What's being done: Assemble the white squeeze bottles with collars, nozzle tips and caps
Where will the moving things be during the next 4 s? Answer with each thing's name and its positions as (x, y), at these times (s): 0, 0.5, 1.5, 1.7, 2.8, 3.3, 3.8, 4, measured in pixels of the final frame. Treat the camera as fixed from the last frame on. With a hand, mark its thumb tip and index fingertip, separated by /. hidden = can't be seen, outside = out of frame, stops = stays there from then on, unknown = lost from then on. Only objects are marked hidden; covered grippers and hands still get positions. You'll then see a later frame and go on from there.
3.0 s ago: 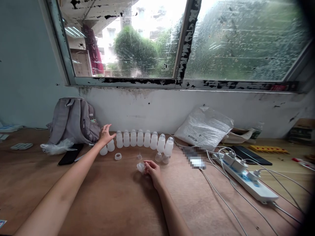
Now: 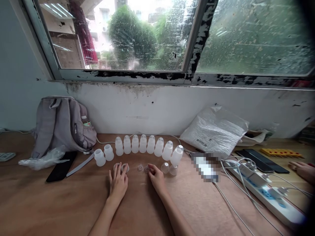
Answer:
white squeeze bottle: (119, 147) (119, 147) (122, 152) (129, 176) (152, 191) (148, 202) (144, 207) (140, 201)
clear dome cap: (119, 140) (119, 140) (114, 147) (127, 163) (163, 182) (163, 183) (166, 180) (166, 174)
white collar ring: (119, 142) (119, 142) (117, 149) (128, 167) (159, 185) (157, 189) (156, 196) (149, 186)
clear nozzle tip: hidden hidden hidden hidden hidden (161, 185) (161, 193) (153, 183)
left hand: (124, 175)/(128, 164) (126, 174)/(125, 164) (120, 152)/(117, 142) (128, 167)/(122, 157) (153, 199)/(154, 184) (157, 210)/(158, 201) (152, 211)/(156, 207) (146, 203)/(152, 197)
right hand: (149, 171)/(147, 166) (149, 170)/(148, 167) (154, 171)/(152, 168) (154, 172)/(152, 170) (159, 177)/(159, 180) (161, 178)/(160, 184) (170, 174)/(168, 173) (162, 172)/(167, 169)

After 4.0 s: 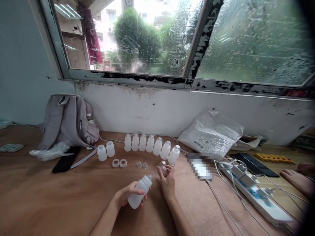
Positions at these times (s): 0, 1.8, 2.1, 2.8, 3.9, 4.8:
white squeeze bottle: (138, 194) (134, 184) (139, 178) (147, 186) (144, 194) (131, 170)
clear dome cap: (163, 170) (155, 164) stops
white collar ring: (147, 181) (138, 170) (143, 171) (150, 178) (149, 177) (148, 176)
clear nozzle tip: (151, 177) (139, 164) (145, 167) (154, 173) stops
left hand: (144, 193)/(149, 189) (140, 177)/(142, 174) (145, 184)/(142, 174) (151, 190)/(152, 180) (143, 175)/(154, 183) (135, 173)/(131, 164)
right hand: (160, 168)/(165, 166) (154, 173)/(151, 167) (151, 171)/(148, 167) (145, 178)/(147, 177) (154, 168)/(150, 168) (154, 169)/(150, 169)

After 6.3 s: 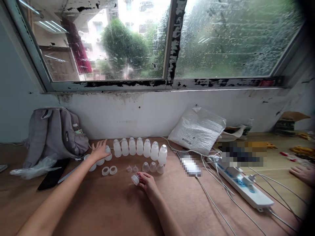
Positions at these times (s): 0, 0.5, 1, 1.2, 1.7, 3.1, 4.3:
white collar ring: (135, 180) (130, 181) (129, 187) (130, 186) (130, 185) (115, 169) (116, 169)
clear nozzle tip: (138, 177) (134, 180) (132, 186) (133, 184) (132, 184) (123, 167) (123, 169)
left hand: (109, 151)/(107, 143) (131, 185)/(132, 177) (132, 191)/(133, 181) (131, 191)/(133, 182) (131, 190)/(132, 179) (116, 176)/(116, 166) (122, 179)/(122, 169)
right hand: (140, 173)/(137, 174) (135, 177)/(135, 179) (130, 180)/(133, 185) (131, 179)/(134, 185) (131, 177)/(133, 182) (123, 170)/(122, 167) (137, 180)/(133, 173)

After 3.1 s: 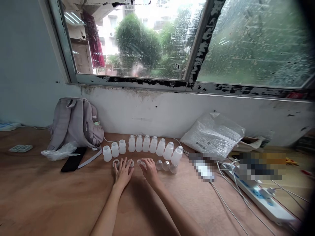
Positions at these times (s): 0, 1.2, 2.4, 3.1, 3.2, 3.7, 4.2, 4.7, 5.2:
white squeeze bottle: (131, 145) (131, 145) (131, 145) (131, 145) (131, 145) (132, 146) (140, 178) (148, 180) (148, 189)
clear dome cap: (132, 138) (132, 138) (132, 138) (132, 138) (132, 138) (130, 140) (143, 166) (157, 169) (158, 170)
white collar ring: (132, 140) (132, 140) (132, 140) (132, 140) (132, 140) (131, 142) (142, 169) (153, 173) (155, 175)
left hand: (132, 169)/(132, 160) (138, 173)/(137, 163) (137, 173)/(137, 163) (132, 155)/(132, 150) (132, 145)/(132, 139) (134, 140)/(132, 140) (142, 169)/(143, 166) (153, 185)/(151, 169) (150, 177)/(155, 184)
right hand: (141, 164)/(140, 161) (152, 176)/(148, 168) (164, 170)/(161, 168) (166, 169)/(163, 166) (166, 169)/(163, 166) (167, 169)/(164, 167) (164, 170)/(160, 168) (158, 171)/(155, 167) (160, 168)/(157, 172)

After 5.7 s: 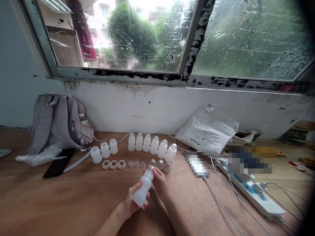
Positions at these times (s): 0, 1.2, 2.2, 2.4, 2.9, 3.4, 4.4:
white squeeze bottle: (142, 191) (142, 193) (141, 190) (140, 191) (145, 197) (132, 188) (139, 194)
clear dome cap: (151, 170) (172, 169) (169, 172) (169, 175) stops
white collar ring: (149, 175) (148, 177) (146, 175) (147, 176) (150, 181) (139, 171) (150, 175)
clear nozzle tip: (151, 170) (151, 171) (148, 170) (149, 172) (154, 175) (142, 165) (153, 171)
left hand: (141, 180)/(148, 188) (143, 182)/(148, 187) (144, 185)/(146, 184) (146, 188)/(147, 186) (151, 195)/(151, 188) (132, 180)/(141, 181) (141, 187)/(146, 187)
right hand: (154, 168)/(148, 166) (167, 163)/(175, 164) (162, 167)/(163, 167) (147, 174)/(146, 179) (147, 178)/(148, 179) (153, 168)/(151, 168) (156, 169)/(153, 168)

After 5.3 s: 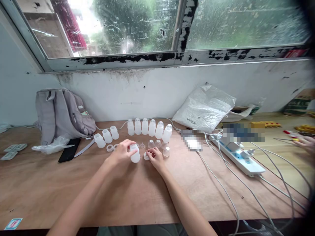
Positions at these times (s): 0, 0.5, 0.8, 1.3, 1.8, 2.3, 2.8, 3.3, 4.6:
white squeeze bottle: (134, 153) (123, 129) stops
white collar ring: (147, 156) (147, 157) (146, 156) (145, 157) (137, 163) (136, 163) (112, 155) stops
clear nozzle tip: (149, 153) (148, 154) (148, 154) (147, 154) (140, 161) (144, 159) (134, 154) (132, 151) (133, 152)
left hand: (136, 150)/(136, 144) (125, 127)/(124, 123) (124, 126)/(122, 124) (130, 146)/(131, 138) (140, 168)/(140, 160) (140, 166)/(139, 160) (114, 155)/(111, 151) (112, 155)/(108, 150) (113, 154)/(109, 146)
right hand: (147, 152)/(146, 153) (147, 153)/(146, 154) (147, 154)/(146, 152) (145, 155)/(146, 155) (136, 162)/(140, 163) (137, 160)/(144, 160) (133, 158)/(134, 152) (131, 153)/(131, 150) (132, 153)/(132, 151)

